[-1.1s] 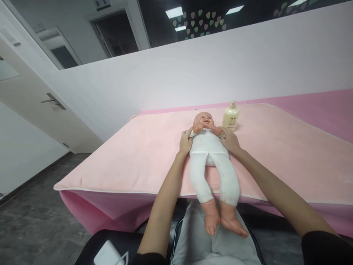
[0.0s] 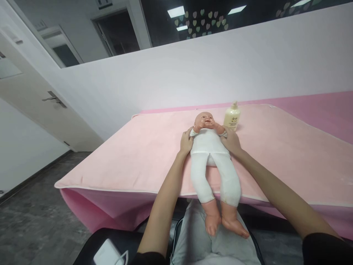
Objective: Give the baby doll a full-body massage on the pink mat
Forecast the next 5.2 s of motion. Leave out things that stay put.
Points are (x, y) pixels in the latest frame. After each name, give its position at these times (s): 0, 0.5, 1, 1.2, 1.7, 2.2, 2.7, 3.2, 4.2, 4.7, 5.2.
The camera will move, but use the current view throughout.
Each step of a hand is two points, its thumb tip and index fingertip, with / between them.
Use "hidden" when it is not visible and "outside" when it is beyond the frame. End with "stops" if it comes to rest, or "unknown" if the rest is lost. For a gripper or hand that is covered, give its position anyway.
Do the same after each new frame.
left hand: (192, 138)/(194, 127) (174, 135)/(170, 134) (190, 131)/(185, 124) (192, 132)/(189, 125) (192, 133)/(189, 127) (193, 140)/(191, 138) (191, 136)/(192, 131) (192, 132)/(192, 135) (193, 138)/(194, 131) (193, 133)/(192, 136) (194, 140)/(193, 130)
right hand: (221, 135)/(220, 127) (231, 129)/(234, 128) (222, 133)/(221, 125) (221, 133)/(220, 130) (218, 133)/(219, 133) (227, 140)/(230, 141) (225, 137)/(221, 131) (222, 133)/(220, 131) (225, 139)/(221, 133) (221, 133)/(221, 133) (224, 139)/(222, 134)

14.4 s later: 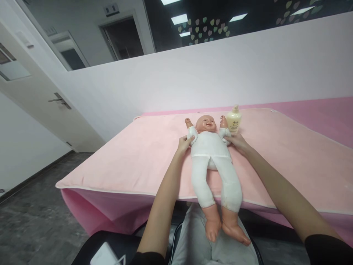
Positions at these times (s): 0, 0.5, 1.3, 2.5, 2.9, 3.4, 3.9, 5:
left hand: (195, 137)/(194, 139) (193, 143)/(195, 137) (195, 136)/(193, 139) (195, 141)/(195, 136) (194, 136)/(193, 139) (195, 137)/(194, 139) (195, 140)/(195, 136) (190, 136)/(182, 129)

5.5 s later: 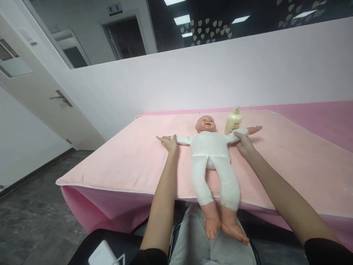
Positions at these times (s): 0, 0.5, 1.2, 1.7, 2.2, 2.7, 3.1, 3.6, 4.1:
left hand: (175, 136)/(157, 135) (201, 158)/(207, 147) unknown
right hand: (234, 133)/(237, 128) (232, 134)/(235, 131) (231, 134)/(234, 132) (221, 143)/(214, 136) (220, 141)/(214, 138) (221, 144)/(212, 135) (225, 136)/(227, 130) (236, 133)/(241, 134) (237, 136)/(250, 130)

